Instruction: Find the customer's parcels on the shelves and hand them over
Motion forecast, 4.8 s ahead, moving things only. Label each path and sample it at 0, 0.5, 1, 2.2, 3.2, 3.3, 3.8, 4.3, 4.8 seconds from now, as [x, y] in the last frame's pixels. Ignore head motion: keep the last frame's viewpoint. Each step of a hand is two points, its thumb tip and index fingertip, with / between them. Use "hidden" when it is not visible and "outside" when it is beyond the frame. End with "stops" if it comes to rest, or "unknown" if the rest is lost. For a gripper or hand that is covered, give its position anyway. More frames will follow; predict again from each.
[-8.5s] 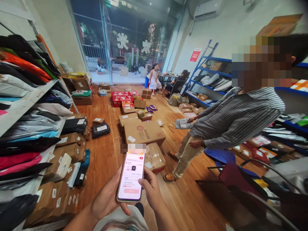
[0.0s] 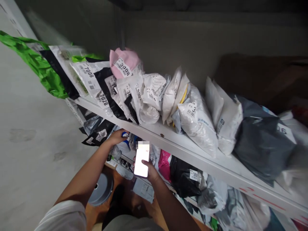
smartphone: [142, 160] [143, 159] [144, 159] [143, 159] [168, 182] [171, 183] [166, 186] [145, 181] [148, 175]
left hand: [126, 137]/[128, 134] [127, 138]/[126, 130] [124, 140]/[123, 133] [124, 132]/[122, 135] [134, 147]/[139, 147] [136, 150]/[140, 151] [141, 159]/[141, 160] [148, 155]/[150, 149] [135, 146]/[131, 136]
right hand: [141, 161]/[135, 160] [146, 158]/[137, 155] [146, 158]/[138, 155] [146, 158]/[138, 155] [169, 186]/[158, 179] [172, 186]/[162, 180] [165, 192]/[156, 184] [140, 197]/[142, 174] [142, 184]/[142, 172]

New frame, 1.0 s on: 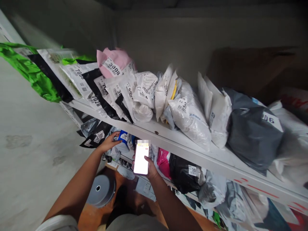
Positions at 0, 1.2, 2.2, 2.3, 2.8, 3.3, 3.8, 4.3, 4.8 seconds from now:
smartphone: [142, 158] [141, 158] [167, 179] [170, 180] [165, 183] [144, 180] [147, 174] [150, 181] [141, 182]
black plastic parcel with white label: hidden hidden hidden hidden hidden hidden [142, 162] [142, 162] [139, 153]
left hand: [121, 140]/[120, 134] [121, 133]/[120, 136] [132, 147]/[137, 147] [134, 150]/[138, 151] [139, 158]/[140, 159] [146, 154]/[148, 148] [133, 146]/[128, 136] [148, 160]/[150, 154] [138, 157]/[139, 153]
right hand: [144, 156]/[136, 154] [144, 157]/[136, 155] [168, 183]/[157, 177] [171, 183]/[161, 177] [164, 189]/[155, 182] [140, 195]/[141, 173] [141, 183]/[141, 171] [143, 192]/[144, 177] [141, 198]/[138, 173]

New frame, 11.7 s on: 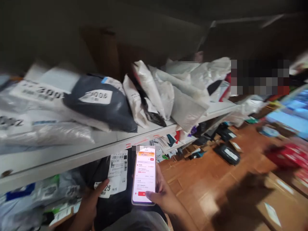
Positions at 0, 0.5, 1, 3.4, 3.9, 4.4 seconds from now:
smartphone: [144, 176] [241, 200] outside hidden hidden hidden
right hand: [145, 197]/[148, 161] [253, 224]/[238, 186] outside unknown

